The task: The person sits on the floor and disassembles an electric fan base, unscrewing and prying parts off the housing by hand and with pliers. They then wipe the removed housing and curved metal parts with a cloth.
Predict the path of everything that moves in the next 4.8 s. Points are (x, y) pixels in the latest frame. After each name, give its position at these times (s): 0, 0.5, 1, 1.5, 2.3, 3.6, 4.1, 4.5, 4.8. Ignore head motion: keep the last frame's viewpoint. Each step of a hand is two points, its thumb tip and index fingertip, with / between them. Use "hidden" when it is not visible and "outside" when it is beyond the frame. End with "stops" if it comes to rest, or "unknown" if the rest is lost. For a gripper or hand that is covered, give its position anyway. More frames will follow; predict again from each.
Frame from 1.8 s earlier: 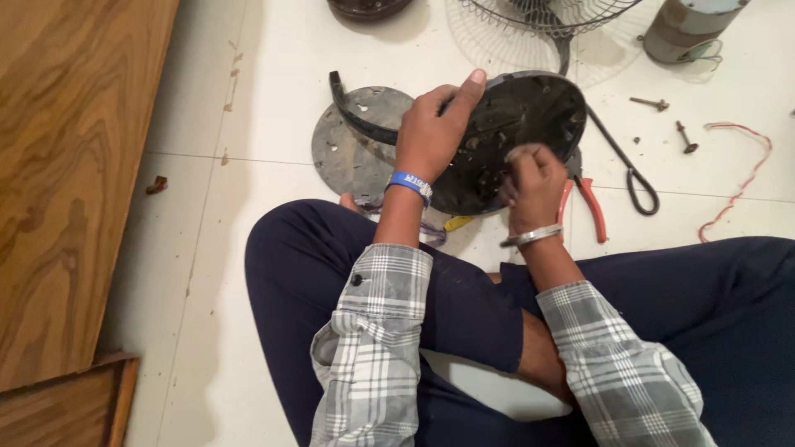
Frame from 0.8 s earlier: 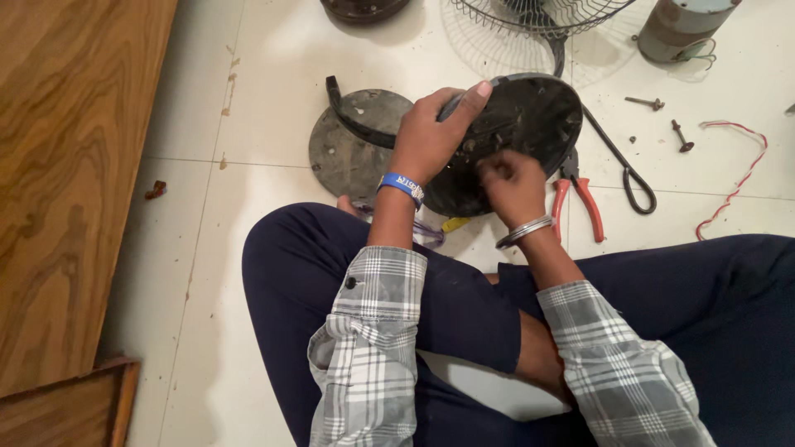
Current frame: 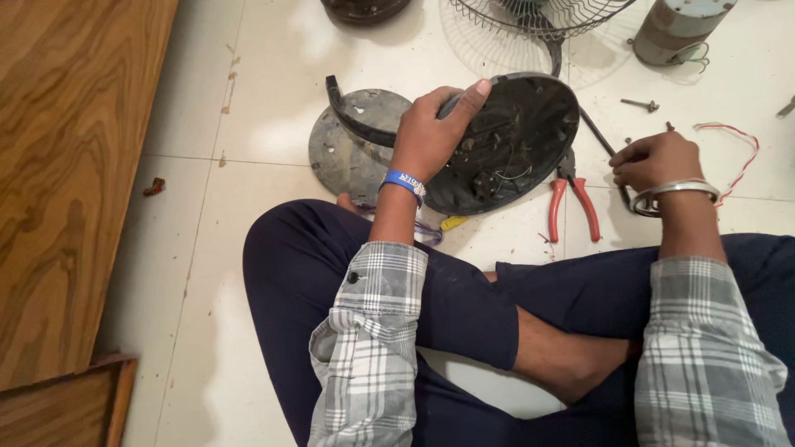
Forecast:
red-handled pliers: (570, 187) (570, 187) (570, 187) (565, 189) (511, 189) (490, 187) stops
right hand: (613, 175)/(611, 160) (606, 170)/(596, 163) (582, 170)/(601, 166) (547, 191)/(576, 192) (528, 230)/(491, 187) (510, 216)/(471, 184) (510, 197)/(468, 176) (511, 208)/(460, 178) (519, 202)/(471, 184)

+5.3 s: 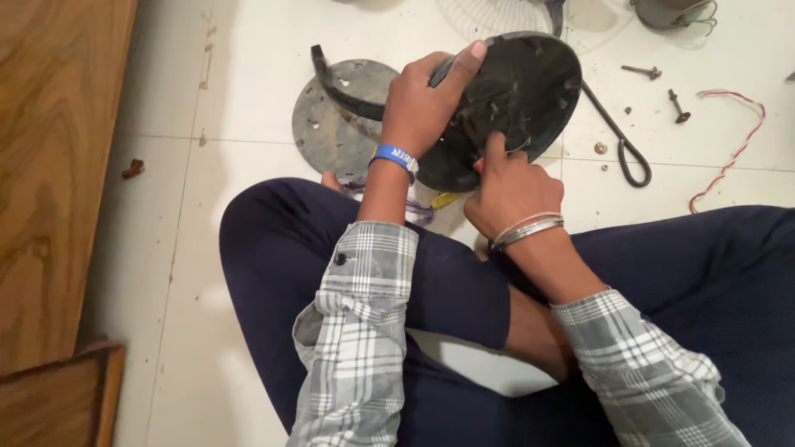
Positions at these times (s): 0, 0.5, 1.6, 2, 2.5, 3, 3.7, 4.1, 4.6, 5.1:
black round fan base housing: (502, 110) (502, 109) (505, 106) (509, 107) (510, 106) stops
red-handled pliers: (484, 161) (484, 173) (485, 156) (489, 165) (493, 161) (495, 155) (497, 170) (508, 162) (505, 161) (500, 166)
left hand: (480, 50)/(464, 79) (480, 49)/(461, 86) (480, 46)/(457, 87) (484, 45)/(455, 92) (486, 45)/(457, 89) (492, 48)/(465, 88) stops
right hand: (486, 188)/(498, 158) (497, 197)/(469, 174) (494, 176)/(500, 166) (495, 175)/(487, 172) (506, 175)/(475, 153) (493, 183)/(509, 153) (512, 184)/(479, 165) (530, 178)/(481, 150) (527, 175)/(474, 147) (516, 184)/(483, 156)

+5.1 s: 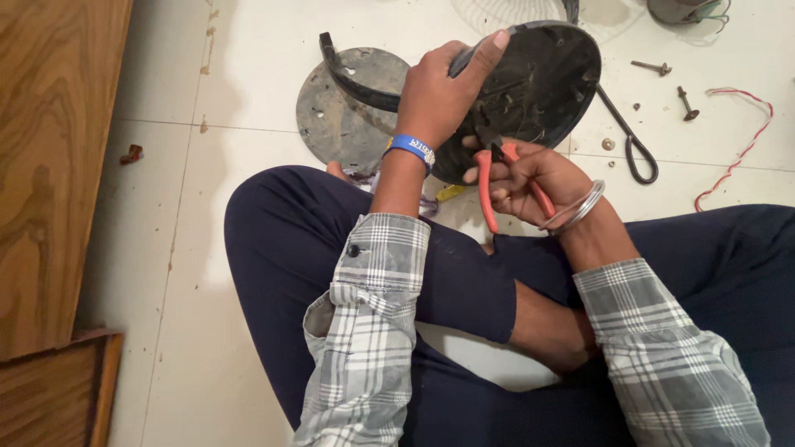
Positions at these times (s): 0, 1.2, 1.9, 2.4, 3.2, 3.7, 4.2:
red-handled pliers: (499, 161) (504, 158) (516, 134) (523, 138) (516, 179) (688, 117) (614, 158)
left hand: (501, 41)/(472, 83) (505, 39)/(475, 81) (506, 41)/(474, 81) (511, 45)/(478, 90) (516, 50)/(481, 94) (491, 90)/(485, 80) (474, 91)/(478, 67)
right hand: (515, 180)/(483, 151) (528, 172)/(482, 147) (505, 163)/(518, 136) (519, 181)/(522, 125) (515, 189)/(507, 143) (649, 131)/(679, 83) (517, 135)/(526, 137)

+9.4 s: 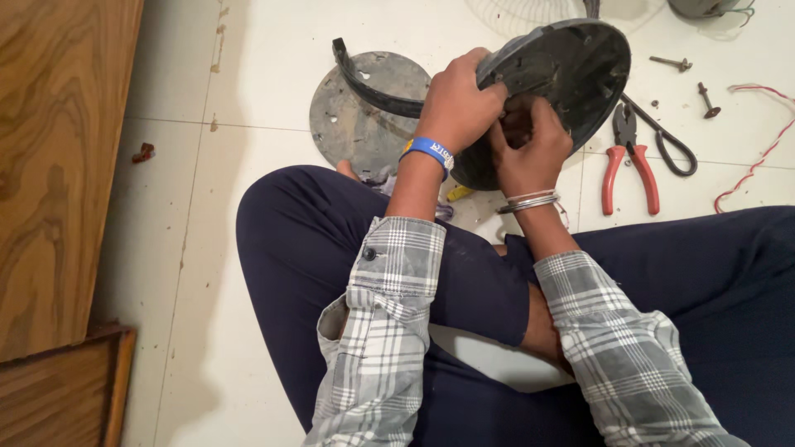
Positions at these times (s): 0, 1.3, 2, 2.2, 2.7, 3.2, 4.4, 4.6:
left hand: (499, 86)/(493, 70) (501, 87)/(497, 67) (506, 93)/(496, 75) (515, 86)/(506, 81) (491, 49)/(487, 72) (487, 52)/(492, 68) (488, 45)/(485, 74) (489, 45)/(484, 76)
right hand: (495, 118)/(511, 112) (502, 116)/(514, 113) (514, 121)/(516, 119) (508, 117)/(510, 117) (502, 118)/(505, 121) (502, 116)/(507, 122) (494, 125)/(510, 136) (512, 120)/(516, 130)

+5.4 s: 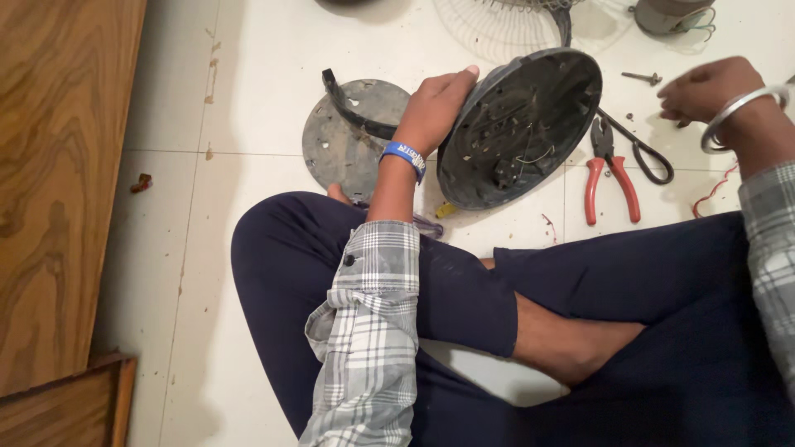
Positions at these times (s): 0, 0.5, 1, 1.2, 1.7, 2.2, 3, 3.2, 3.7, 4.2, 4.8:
black round fan base housing: (519, 129) (518, 128) (518, 127) (520, 127) (514, 131) (527, 137) (652, 150) (617, 128) (549, 102) (524, 76) (549, 69)
metal washer: (665, 104) (645, 123) (643, 123) (642, 123) (639, 123) hidden hidden hidden hidden hidden hidden
small metal nut: (576, 126) (627, 121) (627, 121) (627, 121) (627, 121) hidden hidden hidden hidden hidden hidden
left hand: (471, 69)/(472, 93) (468, 68)/(468, 90) (467, 62)/(460, 90) (455, 76)/(447, 105) (477, 128)/(451, 112) (489, 126)/(476, 115) (516, 140)/(513, 160) (489, 112)/(502, 127) (454, 93)/(462, 87) (481, 96)/(470, 99) (581, 150)/(554, 151)
right hand: (653, 91)/(655, 88) (644, 122)/(651, 105) (595, 111)/(597, 67) (546, 126)/(574, 44) (516, 123)/(576, 58) (535, 120)/(583, 58) (711, 51)/(717, 38) (677, 69)/(682, 31) (656, 51)/(645, 46) (586, 89)/(581, 103) (607, 156)/(591, 144)

